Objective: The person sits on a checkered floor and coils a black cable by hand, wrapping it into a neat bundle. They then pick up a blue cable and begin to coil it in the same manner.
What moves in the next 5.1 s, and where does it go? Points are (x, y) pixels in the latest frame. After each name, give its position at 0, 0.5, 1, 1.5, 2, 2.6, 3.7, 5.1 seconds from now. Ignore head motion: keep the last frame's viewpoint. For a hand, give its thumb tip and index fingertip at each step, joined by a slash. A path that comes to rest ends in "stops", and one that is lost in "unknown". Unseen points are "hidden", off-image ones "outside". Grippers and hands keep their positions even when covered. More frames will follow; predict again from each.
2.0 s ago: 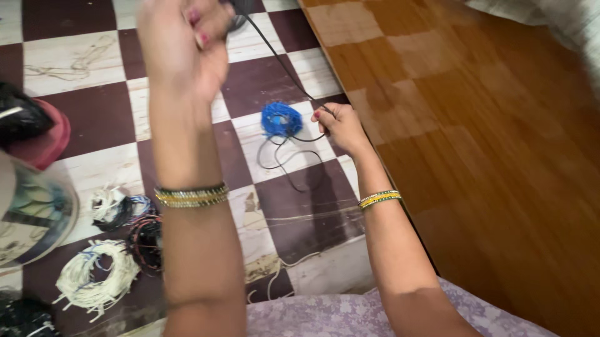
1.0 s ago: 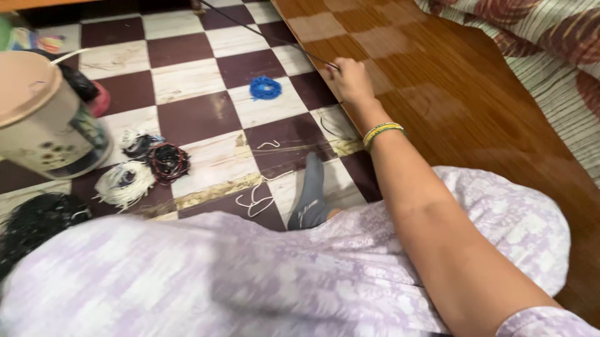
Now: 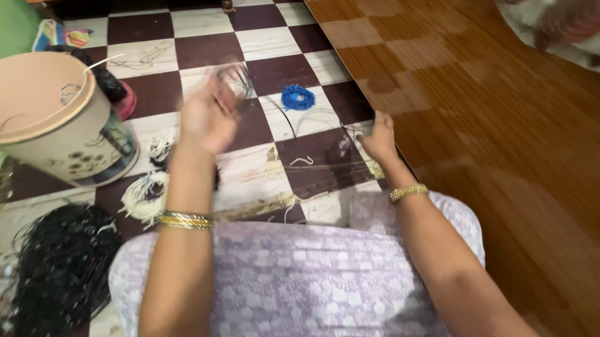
black cable: (236, 82) (305, 141) (253, 109) (295, 115) (238, 95) (298, 106) (271, 97) (296, 118)
left hand: (202, 68)/(225, 68) (291, 121)/(309, 130) (236, 91)/(257, 89) (279, 96)/(296, 100) (233, 86)/(240, 83) (297, 117)/(304, 116) (267, 87)/(275, 81) (286, 105)/(297, 116)
right hand: (356, 133)/(374, 107) (316, 141)/(310, 123) (346, 112)/(345, 109) (310, 122)/(307, 105) (308, 129)/(303, 125) (316, 96)/(314, 89) (307, 124)/(309, 123) (305, 114)/(299, 118)

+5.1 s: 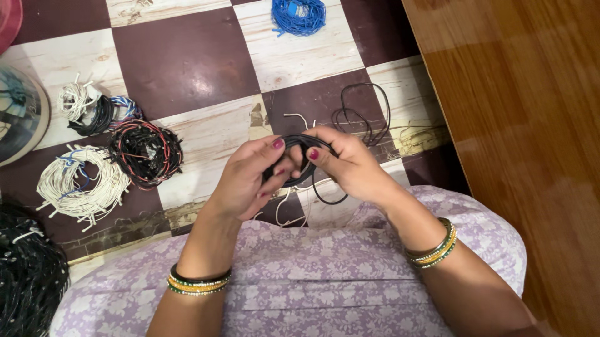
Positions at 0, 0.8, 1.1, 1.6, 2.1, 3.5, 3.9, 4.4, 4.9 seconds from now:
black cable: (295, 159) (301, 139) (293, 152) (293, 163) (272, 140) (297, 157) (224, 119) (202, 110) (275, 138)
left hand: (276, 140)/(297, 158) (284, 140)/(294, 129) (280, 132)/(292, 141) (281, 139)/(294, 163) (250, 121)/(279, 117) (271, 139)/(313, 147) (165, 103)/(234, 93) (132, 126)/(212, 91) (261, 157)/(285, 113)
right hand: (311, 148)/(298, 150) (320, 132)/(313, 143) (307, 140)/(300, 148) (301, 150)/(294, 153) (310, 133)/(299, 134) (325, 120)/(327, 131) (318, 121)/(314, 131) (290, 166)/(289, 157) (287, 173)/(303, 169)

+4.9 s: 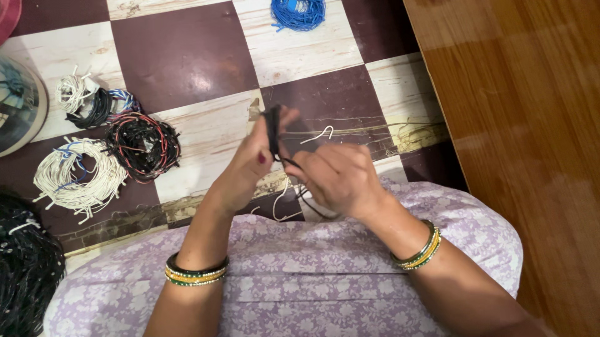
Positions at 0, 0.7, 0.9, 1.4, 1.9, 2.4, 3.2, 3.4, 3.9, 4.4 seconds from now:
black cable: (274, 133) (282, 151) (246, 124) (104, 91) (52, 96) (292, 152) (293, 152) (297, 154) (294, 167) (287, 146)
left hand: (259, 151)/(284, 108) (223, 129)/(308, 145) (168, 103)/(263, 107) outside/(75, 71) outside/(42, 65) (278, 137)/(310, 152) (281, 133)/(292, 150) (290, 138)/(299, 150) (292, 136)/(292, 168) (267, 119)/(295, 137)
right hand: (285, 168)/(301, 164) (310, 132)/(308, 132) (305, 138)/(305, 138) (315, 128)/(320, 126) (313, 138)/(325, 126) (331, 141)/(309, 97) (301, 143)/(292, 135) (301, 137)/(294, 129) (297, 154)/(292, 142) (304, 131)/(294, 127)

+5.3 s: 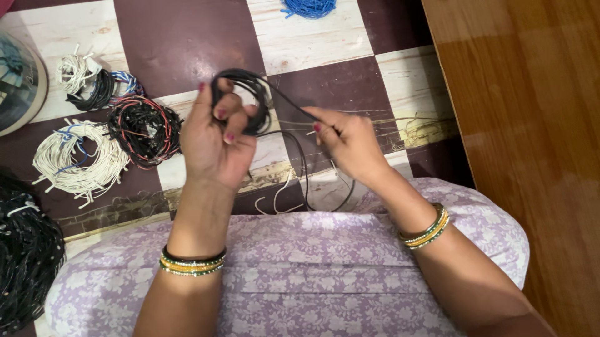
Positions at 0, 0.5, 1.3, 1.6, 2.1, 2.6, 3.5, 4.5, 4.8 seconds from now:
black cable: (240, 101) (244, 100) (280, 101) (285, 118) (313, 131) (301, 125) (295, 115) (299, 117) (305, 140)
left hand: (204, 84)/(226, 88) (212, 93)/(234, 91) (299, 120)/(286, 116) (300, 121)/(286, 128) (304, 120)/(310, 143) (276, 101)/(311, 114) (292, 123)/(303, 99) (300, 138)/(309, 108) (307, 143)/(317, 150)
right hand: (316, 125)/(304, 113) (294, 155)/(294, 139) (300, 150)/(304, 149) (312, 139)/(320, 127) (328, 109)/(317, 94) (329, 112)/(320, 85) (342, 138)/(325, 118) (310, 153)/(311, 143) (309, 144)/(327, 127)

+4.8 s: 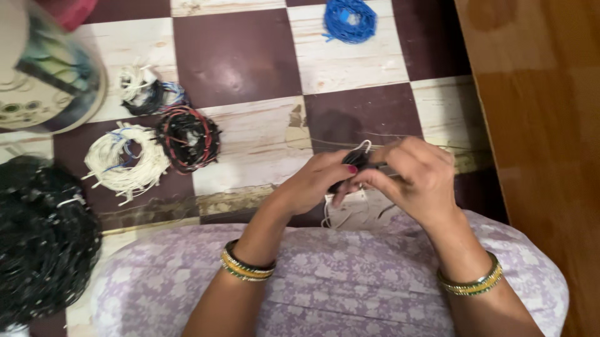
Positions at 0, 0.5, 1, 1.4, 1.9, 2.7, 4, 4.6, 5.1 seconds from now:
black cable: (351, 168) (347, 169) (341, 166) (335, 172) (312, 138) (333, 145) (340, 173) (346, 173) (343, 163)
left hand: (351, 170)/(360, 179) (345, 164)/(357, 175) (339, 150)/(348, 162) (333, 147)/(346, 175) (286, 116)/(324, 113) (347, 162)/(343, 155) (330, 147)/(336, 175) (341, 148)/(341, 171) (335, 140)/(338, 160)
right hand: (355, 174)/(376, 159) (368, 150)/(348, 147) (358, 156)/(343, 150) (354, 160)/(341, 151) (351, 155)/(348, 142) (354, 229)/(339, 205) (359, 151)/(354, 151) (369, 143)/(362, 144) (367, 149)/(355, 137)

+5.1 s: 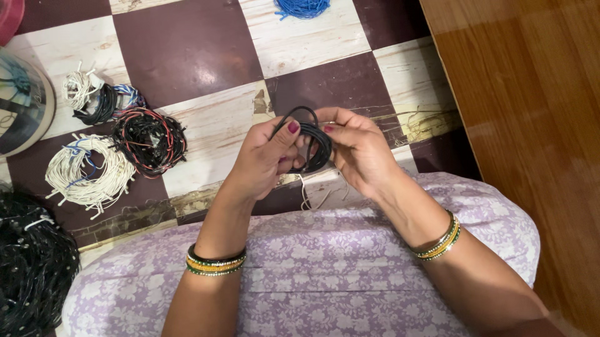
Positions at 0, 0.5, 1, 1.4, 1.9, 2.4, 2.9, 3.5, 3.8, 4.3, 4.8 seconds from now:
left hand: (291, 123)/(300, 143) (286, 115)/(294, 136) (290, 116)/(294, 136) (296, 122)/(302, 137) (307, 126)/(298, 143) (298, 139)/(309, 143) (289, 134)/(293, 137) (304, 127)/(301, 129) (308, 128)/(300, 131) (304, 127)/(304, 131) (309, 136)/(305, 129)
right hand: (326, 127)/(313, 117) (297, 166)/(306, 102) (302, 141)/(316, 120) (290, 160)/(307, 149) (325, 138)/(336, 140) (342, 107)/(338, 117) (317, 135)/(313, 135) (332, 124)/(320, 123) (321, 135)/(314, 126) (324, 142)/(322, 113) (324, 141)/(324, 111)

